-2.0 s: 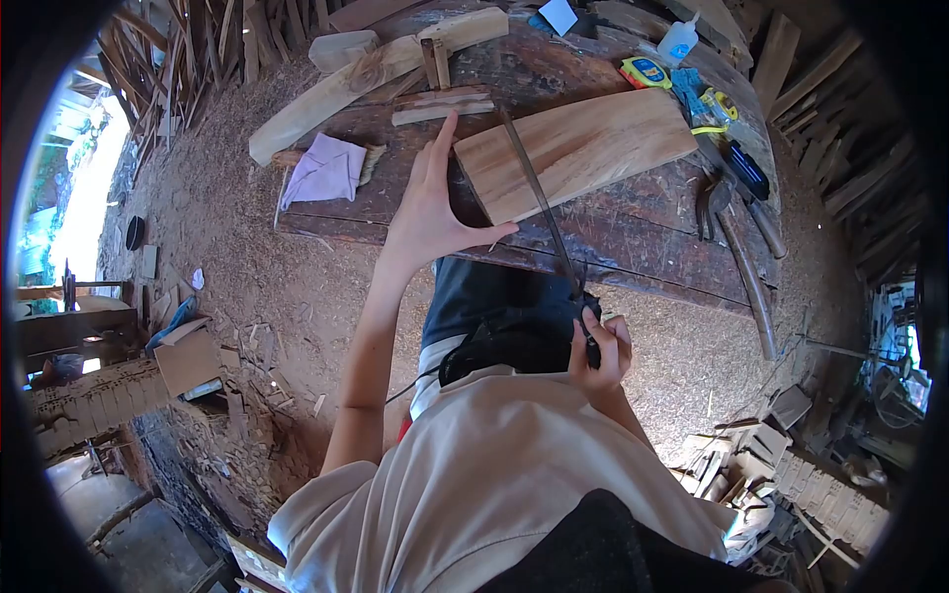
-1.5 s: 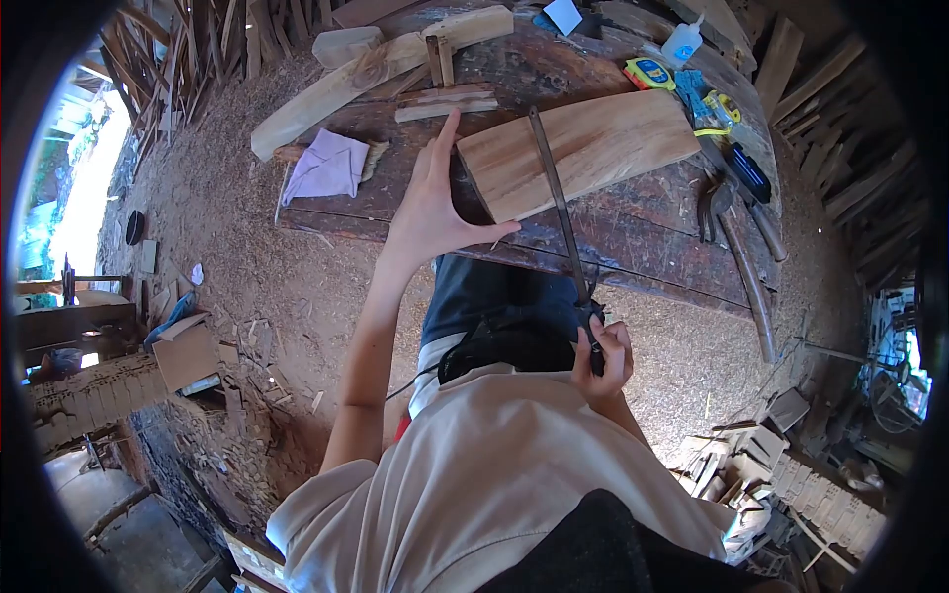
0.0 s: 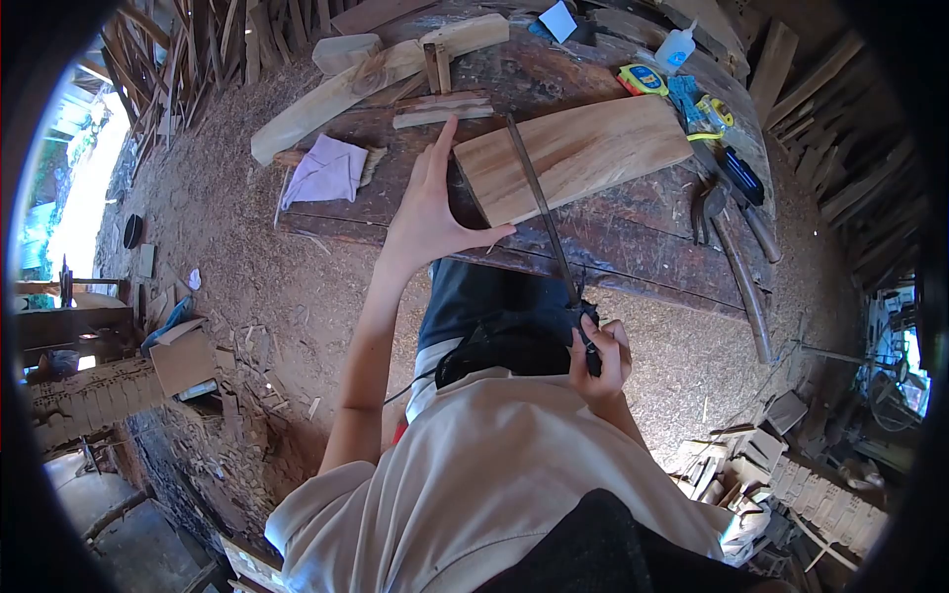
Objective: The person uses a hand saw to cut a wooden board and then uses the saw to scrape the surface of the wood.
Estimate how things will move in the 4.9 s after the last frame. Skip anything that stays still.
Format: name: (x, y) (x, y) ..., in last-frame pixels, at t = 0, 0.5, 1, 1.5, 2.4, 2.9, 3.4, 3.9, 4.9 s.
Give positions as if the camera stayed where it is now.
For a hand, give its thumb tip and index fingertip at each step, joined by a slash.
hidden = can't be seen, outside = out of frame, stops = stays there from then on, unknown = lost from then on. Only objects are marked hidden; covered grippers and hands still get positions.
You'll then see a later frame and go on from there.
hand saw with black handle: (558, 245) (557, 245) (562, 255) (562, 259) (557, 242) (553, 237) (556, 246) (553, 237) (547, 223)
right hand: (575, 332)/(584, 319) (576, 331)/(585, 320) (580, 339)/(589, 329) (580, 345)/(588, 336) (578, 325)/(589, 316) (573, 322)/(582, 312) (574, 332)/(583, 323) (573, 325)/(584, 314) (564, 308)/(572, 298)

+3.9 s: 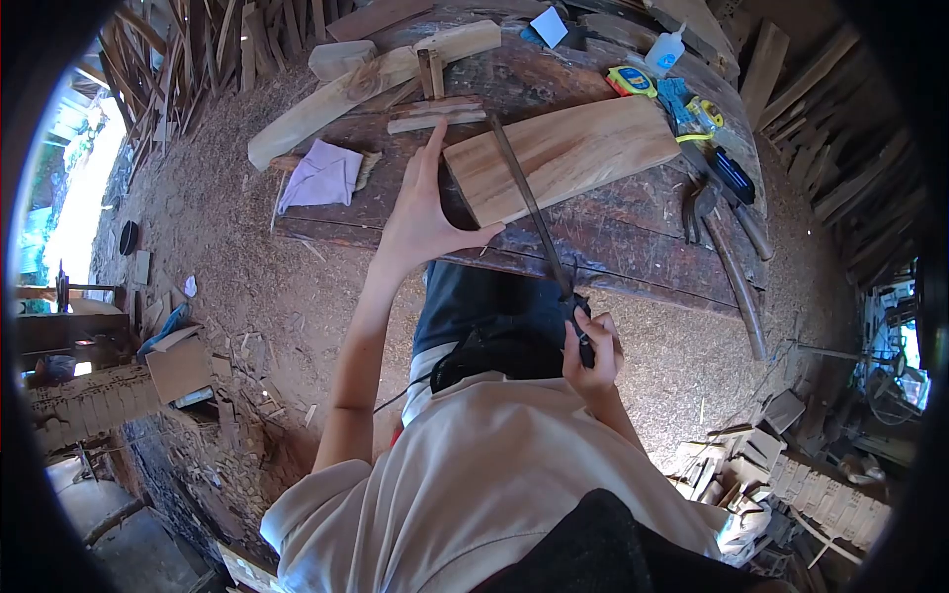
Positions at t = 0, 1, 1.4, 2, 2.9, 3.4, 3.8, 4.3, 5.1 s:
hand saw with black handle: (546, 239) (539, 224) (540, 228) (532, 208) (529, 207) (529, 204) (525, 197) (532, 217) (533, 220)
left hand: (494, 227)/(443, 118) (494, 228)/(441, 120) (494, 225)/(444, 118) (494, 229)/(449, 120) (492, 229)/(447, 121) (494, 231)/(447, 121) (491, 230)/(441, 118) (494, 230)/(424, 112) (496, 233)/(434, 114)
right hand: (567, 325)/(577, 314) (557, 308)/(565, 297) (560, 311)/(568, 300) (553, 288)/(559, 274) (550, 291)/(556, 277) (547, 289)/(555, 272) (548, 285)/(555, 269) (556, 302)/(561, 285) (559, 303)/(564, 285)

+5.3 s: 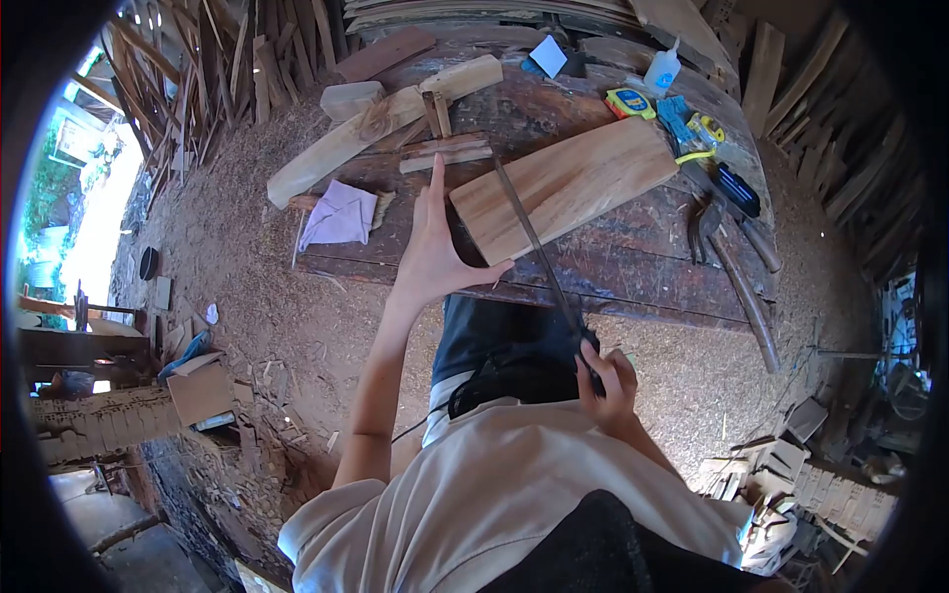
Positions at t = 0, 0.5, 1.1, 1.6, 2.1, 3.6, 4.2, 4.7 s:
hand saw with black handle: (552, 276) (557, 286) (555, 278) (548, 279) (544, 262) (539, 251) stops
right hand: (579, 359)/(582, 346) (584, 363)/(588, 344) (585, 356)/(586, 338) (573, 362)/(573, 344) (574, 340)/(574, 320) (570, 331)/(568, 310) stops

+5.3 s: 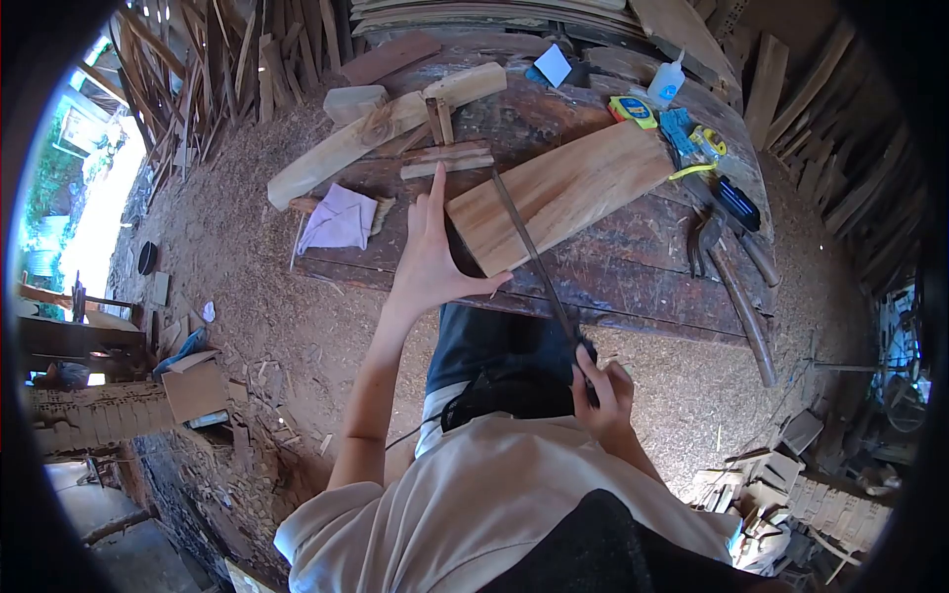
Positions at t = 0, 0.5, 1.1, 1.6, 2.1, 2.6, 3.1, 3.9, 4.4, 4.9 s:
right hand: (577, 366)/(579, 347) (576, 363)/(578, 343) (579, 366)/(576, 345) (578, 362)/(576, 343) (575, 356)/(575, 335) (576, 350)/(578, 328) (573, 348)/(573, 325) (580, 360)/(582, 339) stops

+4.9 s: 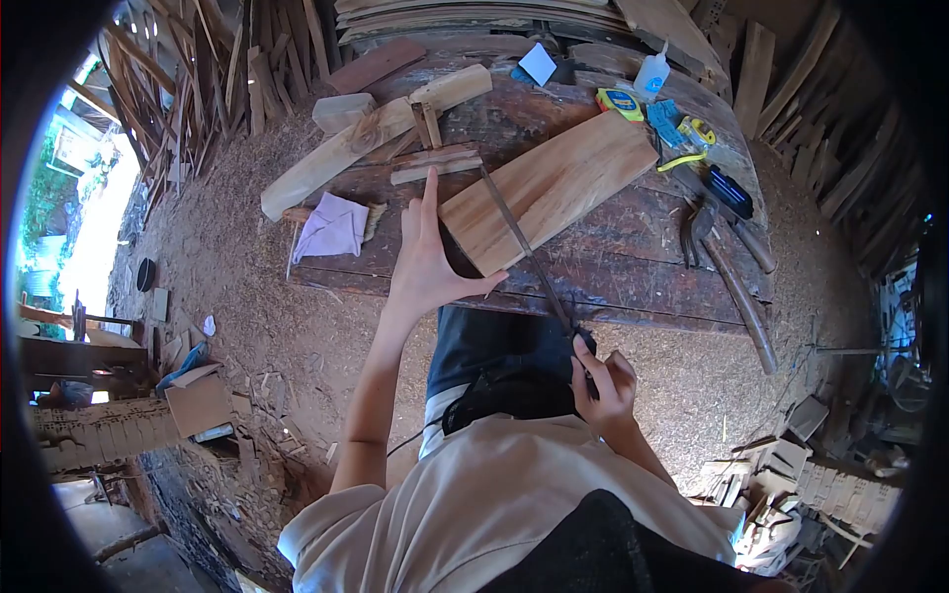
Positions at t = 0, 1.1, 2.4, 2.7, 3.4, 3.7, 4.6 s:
hand saw with black handle: (544, 279) (544, 282) (544, 278) (533, 260) (546, 280) (534, 260) (533, 259)
right hand: (577, 357)/(575, 338) (576, 360)/(575, 340) (584, 354)/(580, 334) (568, 339)/(563, 315) (580, 359)/(579, 336) (569, 339)/(565, 314) (566, 333)/(564, 307)

